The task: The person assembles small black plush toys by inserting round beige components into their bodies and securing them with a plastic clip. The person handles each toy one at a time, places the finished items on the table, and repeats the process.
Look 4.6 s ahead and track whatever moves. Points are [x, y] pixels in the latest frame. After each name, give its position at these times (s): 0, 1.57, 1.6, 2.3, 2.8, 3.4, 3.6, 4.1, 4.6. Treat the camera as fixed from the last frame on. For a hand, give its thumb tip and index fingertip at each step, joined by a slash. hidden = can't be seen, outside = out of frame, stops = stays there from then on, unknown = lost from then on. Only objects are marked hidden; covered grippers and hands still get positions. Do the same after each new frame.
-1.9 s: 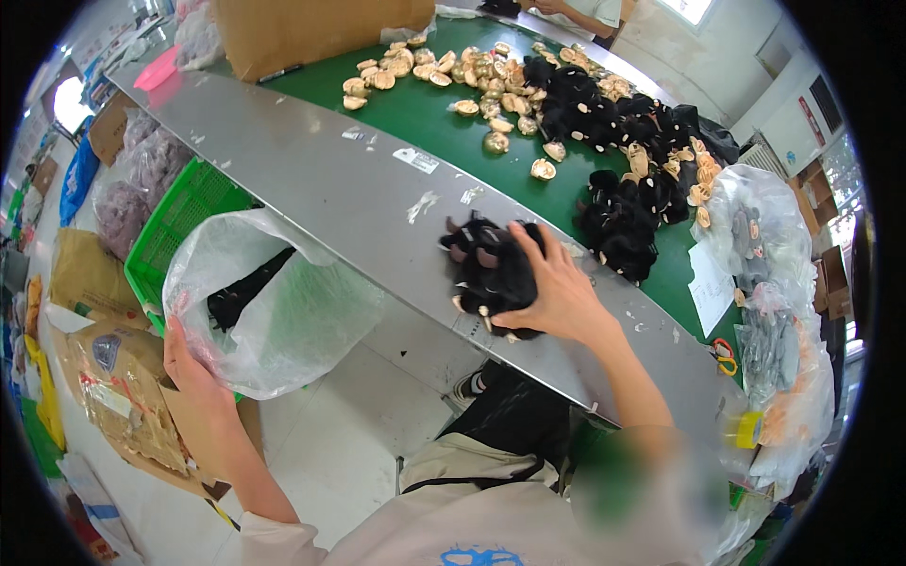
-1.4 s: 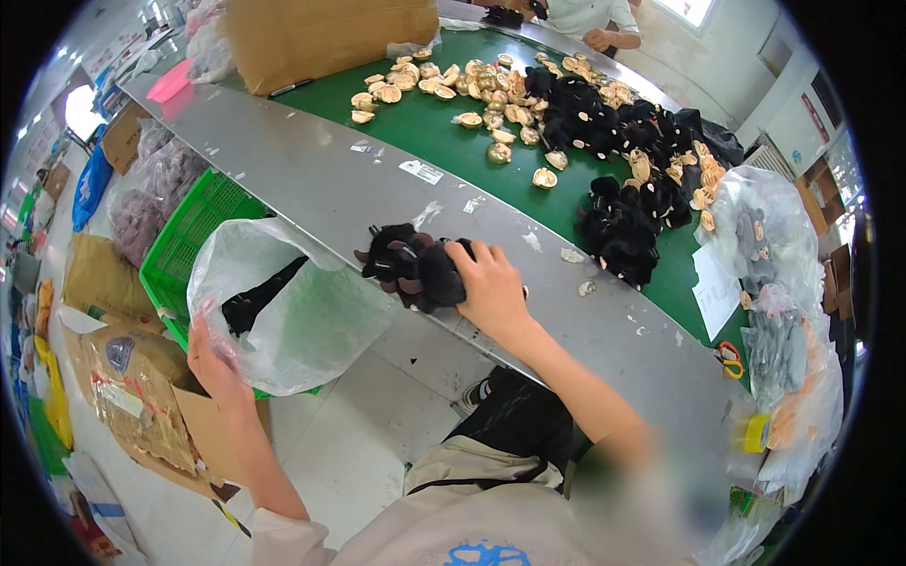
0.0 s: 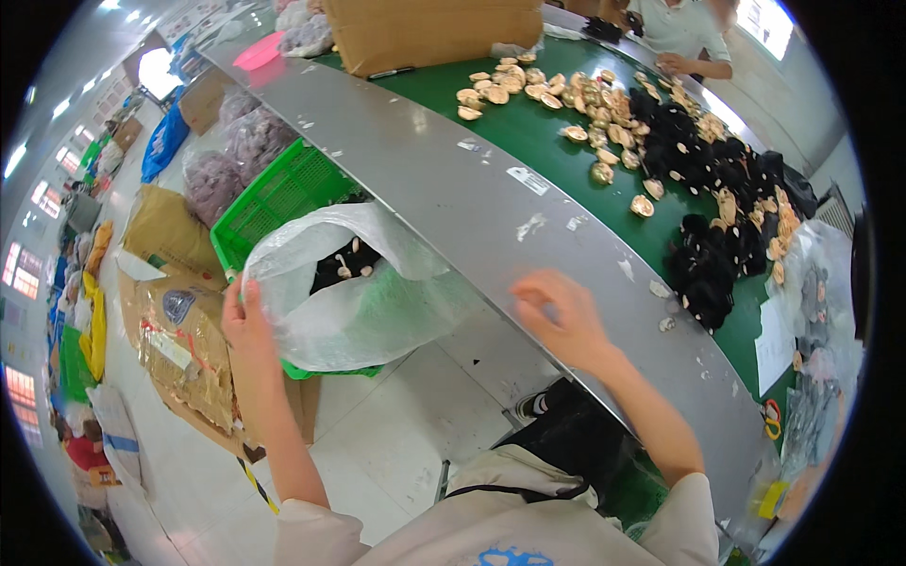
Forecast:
translucent white plastic bag: [354, 290] [327, 281] stops
round beige and gold doll face: hidden hidden hidden [674, 202] [707, 445] [694, 450] [704, 451] [700, 423] [696, 438]
black plush toy with brown horns: hidden [704, 252] [704, 252] [704, 252] [704, 252] [719, 265] [721, 287] [682, 397] [662, 419]
left hand: [250, 282]/[251, 273] [616, 163]/[622, 147] [617, 169]/[625, 152] [676, 216]/[675, 198] [710, 328]/[730, 304] [701, 249]/[716, 240] [723, 288]/[738, 272] [676, 407]/[682, 382] [669, 394]/[662, 377]
right hand: [524, 308]/[520, 292] [682, 460]/[682, 461] [680, 461]/[681, 463] [689, 445]/[689, 445] [714, 437]/[710, 428] [695, 443]/[695, 437] [703, 441]/[706, 431] [692, 401]/[690, 406] [689, 416]/[683, 427]

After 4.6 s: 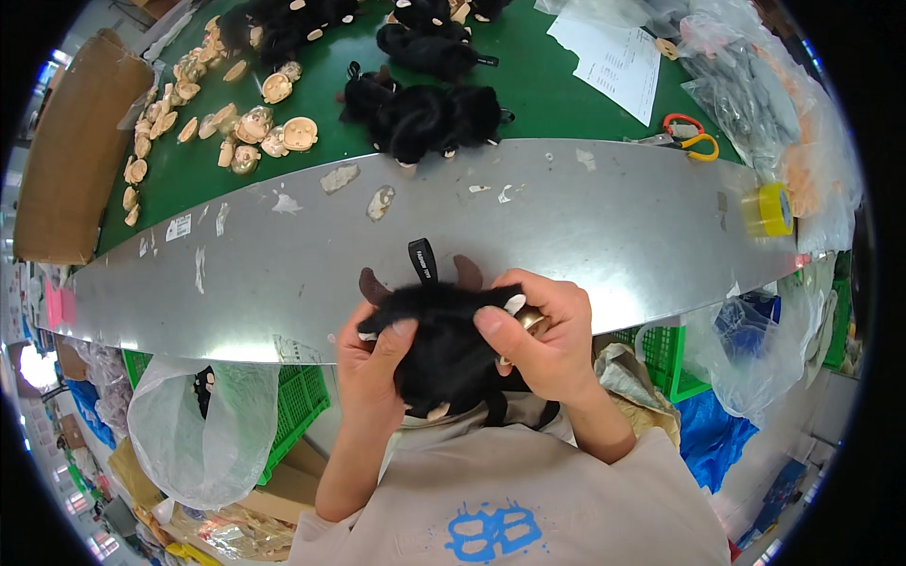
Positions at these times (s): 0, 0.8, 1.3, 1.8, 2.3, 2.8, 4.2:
round beige and gold doll face: [528, 325] [497, 340] [493, 341] [473, 354] [490, 341] [518, 350] [514, 385]
black plush toy with brown horns: [440, 347] [416, 366] [417, 372] [403, 371] [414, 370] [438, 374] [441, 403]
left hand: [407, 323]/[402, 289] [393, 367]/[386, 335] [428, 391]/[403, 320] [383, 369]/[387, 320] [397, 362]/[386, 318] [440, 392]/[432, 329] [429, 406]/[435, 352]
right hand: [477, 316]/[491, 327] [450, 341]/[457, 334] [438, 343]/[457, 336] [419, 358]/[432, 346] [436, 339]/[452, 333] [463, 351]/[485, 348] [468, 388]/[486, 390]

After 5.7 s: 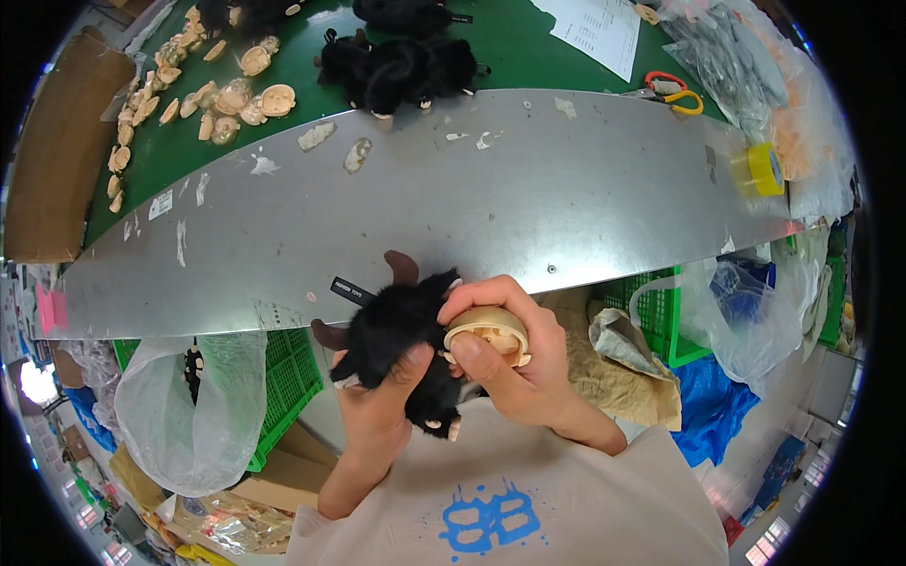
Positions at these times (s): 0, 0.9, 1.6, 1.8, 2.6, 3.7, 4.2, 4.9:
round beige and gold doll face: [487, 340] [478, 334] [476, 312] [478, 336] [465, 335] [469, 383] hidden hidden
black plush toy with brown horns: [402, 344] [422, 341] [437, 355] [419, 333] [428, 342] [459, 357] [477, 432] [401, 341]
left hand: [421, 345]/[412, 311] [420, 346]/[431, 347] [431, 381]/[447, 339] [447, 360]/[435, 326] [423, 336]/[402, 352] [440, 363]/[443, 333] [456, 437]/[455, 418] [445, 346]/[390, 340]
right hand: [454, 344]/[449, 313] [434, 345]/[453, 296] [448, 328]/[445, 286] [470, 331]/[453, 296] [439, 337]/[455, 287] [468, 420]/[471, 355] [498, 451]/[517, 443] [422, 418]/[436, 376]

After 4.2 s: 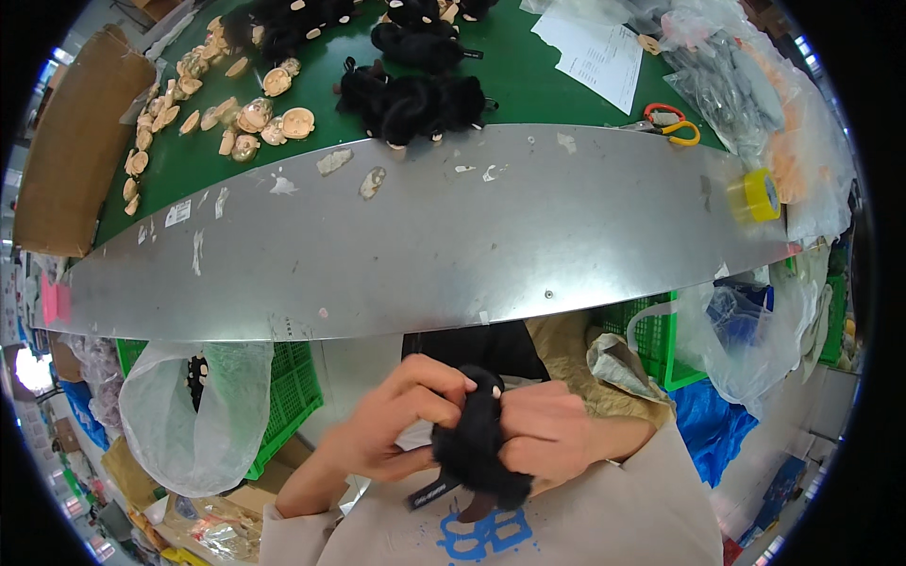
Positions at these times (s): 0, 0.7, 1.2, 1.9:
black plush toy with brown horns: [474, 441] [408, 355] [426, 349] [452, 351]
left hand: [455, 446]/[454, 428] [448, 360]/[398, 353] [448, 384]/[405, 292] [448, 363]/[441, 331]
right hand: [493, 460]/[511, 452] [424, 426]/[439, 387] [459, 380]/[459, 365] [447, 380]/[458, 303]

